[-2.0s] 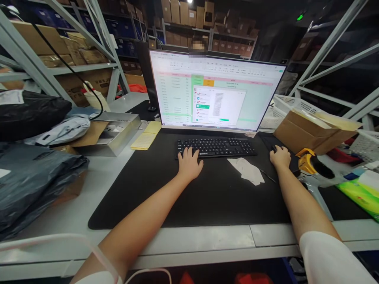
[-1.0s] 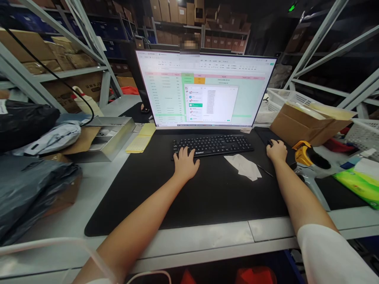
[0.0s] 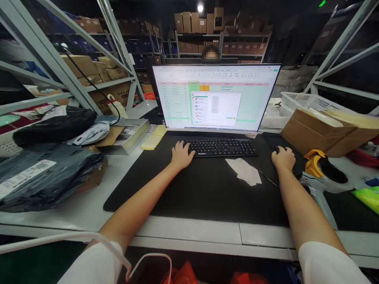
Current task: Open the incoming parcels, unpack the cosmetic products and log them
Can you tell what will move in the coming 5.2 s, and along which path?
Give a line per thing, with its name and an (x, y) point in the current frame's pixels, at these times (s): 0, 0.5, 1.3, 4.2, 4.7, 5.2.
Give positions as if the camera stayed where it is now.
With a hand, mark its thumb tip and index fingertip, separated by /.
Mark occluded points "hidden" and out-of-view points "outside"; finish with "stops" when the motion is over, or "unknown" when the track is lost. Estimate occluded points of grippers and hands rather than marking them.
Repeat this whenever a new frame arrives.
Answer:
left hand: (194, 152)/(190, 144) (191, 154)/(187, 147) (191, 154)/(187, 147) (182, 154)/(187, 144) (184, 154)/(187, 144) (190, 154)/(188, 146)

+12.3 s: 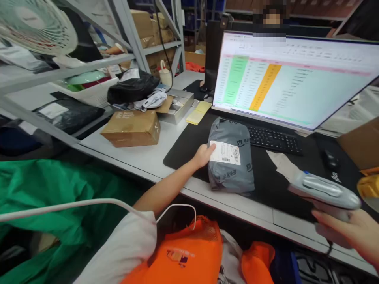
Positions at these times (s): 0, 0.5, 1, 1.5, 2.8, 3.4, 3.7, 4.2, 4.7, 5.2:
gray plastic mailer parcel: (231, 156) (232, 160) (227, 161) (229, 161) (241, 168) (239, 171) (237, 170) (229, 174) (234, 182) (236, 182)
gray handheld barcode scanner: (326, 194) (345, 193) (362, 192) (363, 204) stops
thin black utility knife: (311, 182) (311, 182) (311, 182) hidden (320, 182) (264, 186) (244, 180) (228, 157) (301, 204) (261, 154)
left hand: (219, 144)/(216, 152) (217, 142)/(217, 144) (213, 136)/(213, 143) (212, 138)/(207, 146) (228, 185)/(231, 176) (222, 165)/(220, 160) (221, 163)/(220, 148) (215, 152)/(215, 153) (223, 161)/(218, 161) (226, 164)/(216, 149)

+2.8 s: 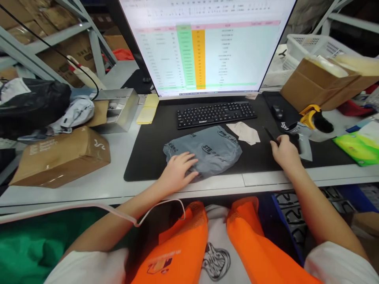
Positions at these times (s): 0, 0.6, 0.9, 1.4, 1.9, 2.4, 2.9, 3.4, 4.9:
gray plastic mailer parcel: (206, 151) (206, 154) (205, 154) (198, 161) (204, 167) (204, 167) (204, 164) (204, 159) (201, 159)
thin black utility knife: (271, 136) (225, 161) (208, 163) (185, 148) (258, 162) (211, 133) (190, 154) (275, 141) (260, 147)
left hand: (197, 173)/(199, 163) (187, 156)/(185, 152) (187, 155)/(182, 139) (176, 146)/(179, 146) (185, 152)/(184, 153) (187, 155)/(175, 142) (189, 161)/(175, 147) (187, 156)/(185, 150) (198, 164)/(197, 162)
right hand: (271, 143)/(275, 140) (232, 169)/(228, 161) (216, 169)/(214, 161) (198, 150)/(196, 148) (262, 172)/(259, 164) (216, 142)/(213, 134) (205, 154)/(196, 151) (272, 154)/(271, 144) (207, 162)/(206, 160)

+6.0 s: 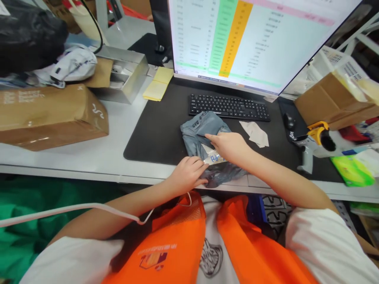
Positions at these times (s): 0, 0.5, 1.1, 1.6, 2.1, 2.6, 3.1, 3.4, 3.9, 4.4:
thin black utility knife: (204, 136) (287, 165) (212, 144) (264, 167) (269, 153) stops
left hand: (207, 180)/(207, 166) (209, 163)/(207, 153) (198, 153)/(195, 153) (198, 153)/(195, 153) (204, 151)/(206, 150) (205, 148)/(201, 146) (203, 144)/(200, 145) (204, 153)/(202, 150) (204, 152)/(203, 153) (206, 148)/(204, 147)
right hand: (213, 143)/(206, 135) (294, 176)/(288, 166) (222, 150)/(215, 144) (272, 170)/(260, 165) (231, 151)/(226, 145) (215, 143)/(211, 144) (213, 146)/(213, 146) (210, 151)/(210, 145) (211, 145)/(210, 148) (213, 143)/(214, 144)

